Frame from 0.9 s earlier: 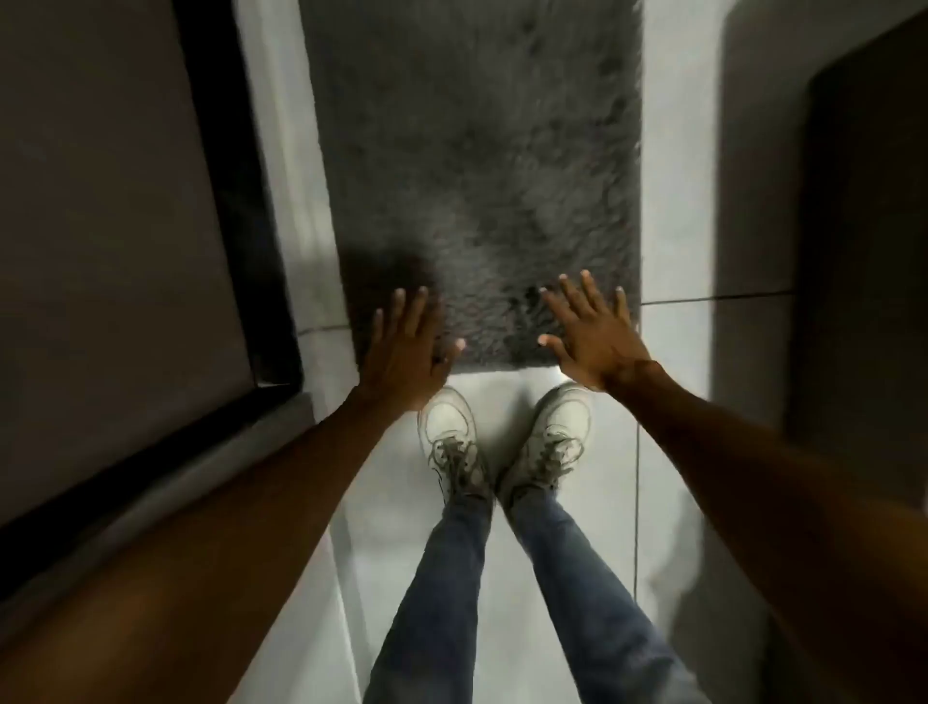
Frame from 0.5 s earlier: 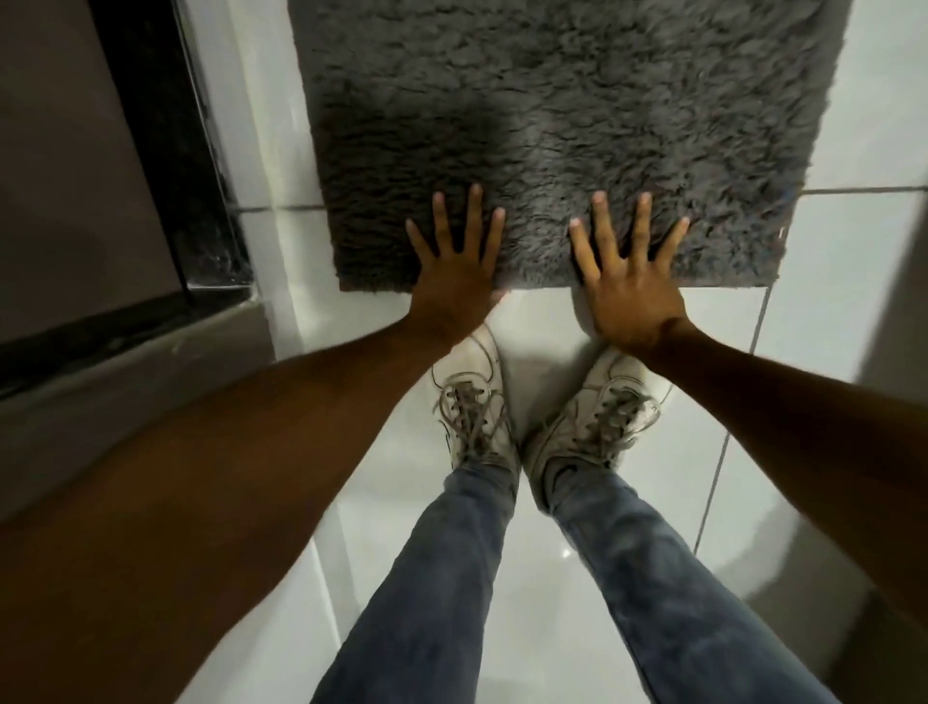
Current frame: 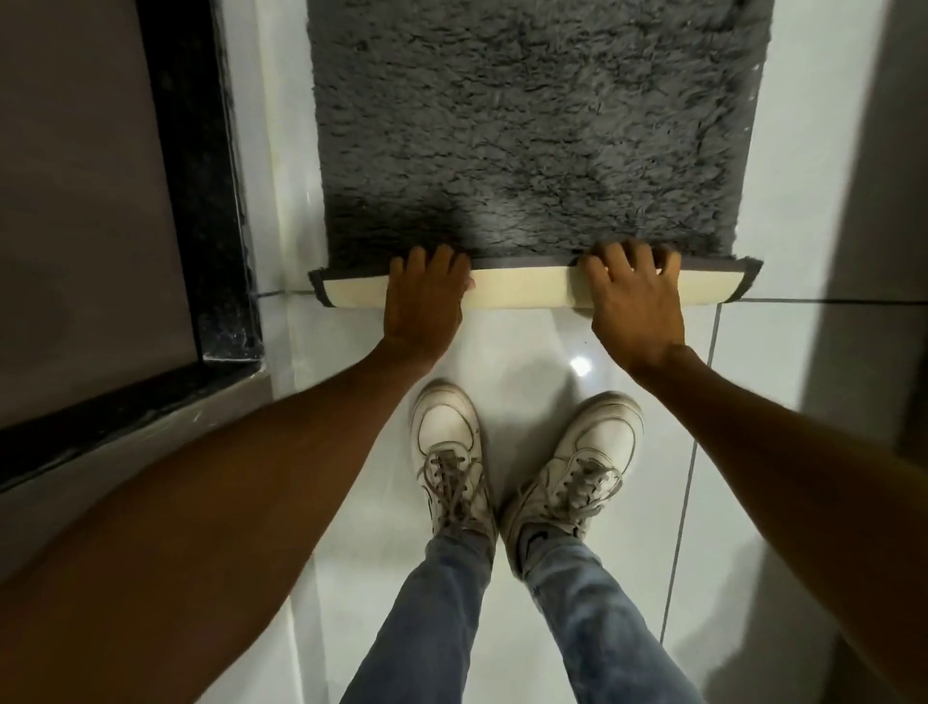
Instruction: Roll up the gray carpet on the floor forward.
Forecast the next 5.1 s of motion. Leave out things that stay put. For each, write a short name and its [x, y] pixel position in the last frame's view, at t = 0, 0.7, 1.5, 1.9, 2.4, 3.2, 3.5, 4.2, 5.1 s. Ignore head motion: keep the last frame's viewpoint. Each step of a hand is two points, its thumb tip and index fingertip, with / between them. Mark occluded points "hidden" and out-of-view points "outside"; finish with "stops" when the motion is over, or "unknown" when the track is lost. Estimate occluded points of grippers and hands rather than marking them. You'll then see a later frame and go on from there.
gray shaggy carpet with cream backing: [536, 152] [541, 176] [539, 175] [541, 168] [555, 138] [555, 128] [547, 119] [548, 108] [568, 180]
left hand: [460, 284]/[453, 277] [470, 321]/[465, 287] [516, 306]/[488, 252] [494, 274]/[482, 235] [502, 262]/[495, 245] [516, 269]/[506, 216] [527, 269]/[504, 239] [524, 244]/[503, 188] [532, 311]/[515, 255]
right hand: [611, 309]/[598, 271] [609, 319]/[600, 292] [558, 297]/[584, 236] [576, 263]/[579, 237] [592, 265]/[595, 255] [572, 256]/[590, 229] [571, 264]/[583, 236] [553, 221]/[579, 185] [561, 311]/[591, 250]

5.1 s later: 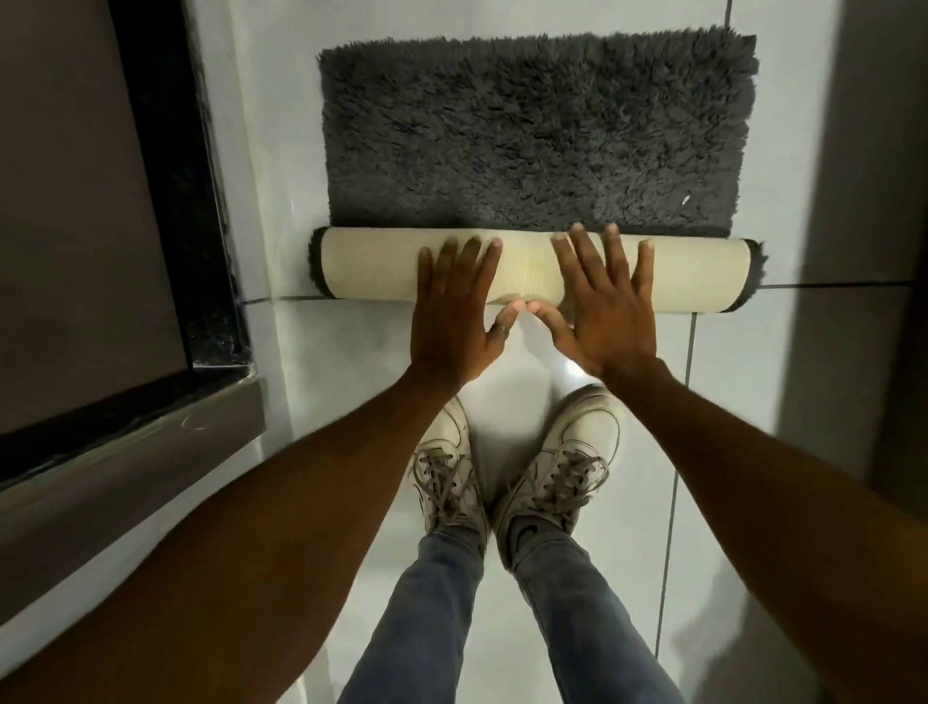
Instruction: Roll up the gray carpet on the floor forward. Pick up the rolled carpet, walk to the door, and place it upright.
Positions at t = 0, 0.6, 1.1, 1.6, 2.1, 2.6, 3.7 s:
gray shaggy carpet with cream backing: [536, 174] [536, 187] [535, 235] [545, 203] [548, 174] [541, 185] hidden
left hand: [509, 304]/[490, 250] [510, 274]/[499, 227] [506, 315]/[497, 286] [535, 261]/[495, 173] [539, 169]/[502, 131] [519, 229]/[502, 169] unknown
right hand: [536, 303]/[563, 241] [535, 267]/[544, 227] [554, 281]/[561, 278] [542, 212]/[556, 153] [552, 177]/[590, 128] [578, 184]/[560, 215] unknown

